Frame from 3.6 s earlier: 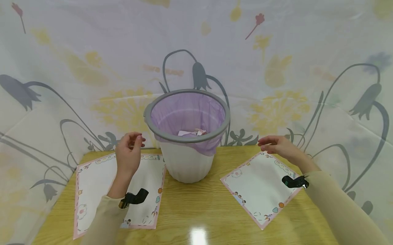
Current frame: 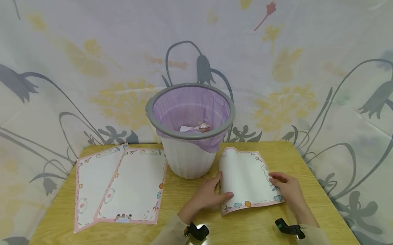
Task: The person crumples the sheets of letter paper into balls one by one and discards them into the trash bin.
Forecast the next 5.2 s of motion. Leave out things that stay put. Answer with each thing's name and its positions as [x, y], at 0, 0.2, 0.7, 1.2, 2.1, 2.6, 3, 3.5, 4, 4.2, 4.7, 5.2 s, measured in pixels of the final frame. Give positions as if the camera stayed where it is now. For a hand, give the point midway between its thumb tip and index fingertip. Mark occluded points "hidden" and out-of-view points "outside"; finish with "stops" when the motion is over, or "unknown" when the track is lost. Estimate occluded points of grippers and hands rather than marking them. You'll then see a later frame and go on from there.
white letter paper with pink decorated border: [246, 178] [244, 177] [241, 175] [239, 174] [240, 169] [242, 172] [243, 173] [242, 173] [239, 176] [239, 176] [238, 173] [235, 173]
left hand: [228, 180] [227, 180] [230, 175] [235, 180] [238, 180] [237, 183] [236, 185] [235, 183] [237, 186] [236, 185] [235, 180] [233, 179]
right hand: [270, 175] [264, 177] [255, 179] [247, 174] [245, 169] [247, 169] [245, 171] [239, 175] [237, 174] [237, 175] [241, 173] [243, 163]

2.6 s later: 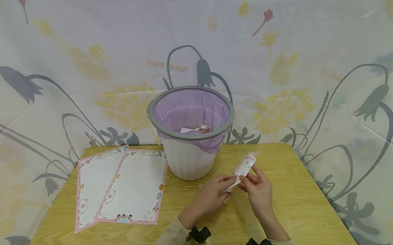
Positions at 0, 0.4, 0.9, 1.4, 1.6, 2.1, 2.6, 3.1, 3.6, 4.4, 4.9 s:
white letter paper with pink decorated border: [241, 173] [242, 174] [241, 173] [238, 176] [238, 176] [237, 174] [234, 174] [231, 178] [227, 183] [227, 183] [230, 179]
right hand: [246, 169] [244, 172] [238, 176] [236, 175] [236, 176] [240, 173] [242, 164] [237, 169] [232, 177] [225, 181] [224, 181]

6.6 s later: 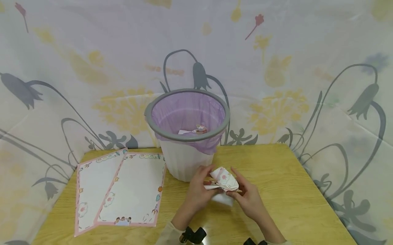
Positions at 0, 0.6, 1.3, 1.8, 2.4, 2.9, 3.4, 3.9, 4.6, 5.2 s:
white letter paper with pink decorated border: [224, 183] [225, 186] [226, 187] [226, 187] [232, 182] [230, 182] [226, 185] [222, 183] [222, 183] [225, 185]
left hand: [221, 177] [225, 184] [224, 184] [225, 180] [221, 179] [226, 179] [228, 180] [223, 179] [224, 178] [227, 184]
right hand: [229, 180] [229, 186] [228, 181] [227, 181] [242, 175] [241, 177] [234, 181] [229, 180] [226, 185] [230, 186]

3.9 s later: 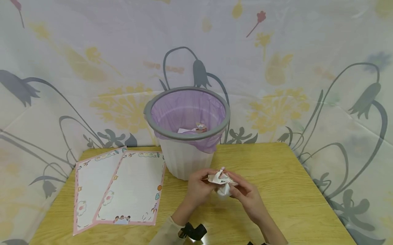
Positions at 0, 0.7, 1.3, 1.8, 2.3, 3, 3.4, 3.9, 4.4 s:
left hand: [223, 178] [224, 177] [227, 183] [228, 183] [227, 179] [229, 183] [227, 183] [230, 189] [230, 186]

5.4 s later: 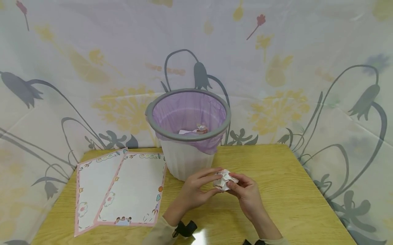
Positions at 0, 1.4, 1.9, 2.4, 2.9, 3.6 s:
white letter paper with pink decorated border: [225, 180] [248, 168] [253, 157] [256, 137] [251, 116] [220, 101]
left hand: [224, 183] [150, 132] [159, 123] stops
right hand: [229, 179] [253, 165] [258, 154] [261, 135] [256, 113] [223, 98]

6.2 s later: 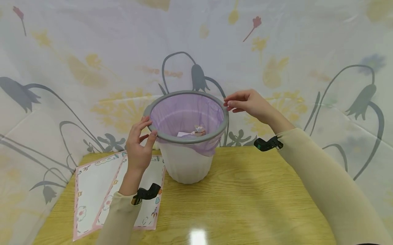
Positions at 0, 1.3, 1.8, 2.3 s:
left hand: [156, 126] [130, 162] [133, 194] [135, 199]
right hand: [228, 102] [215, 173] [191, 192] [170, 192]

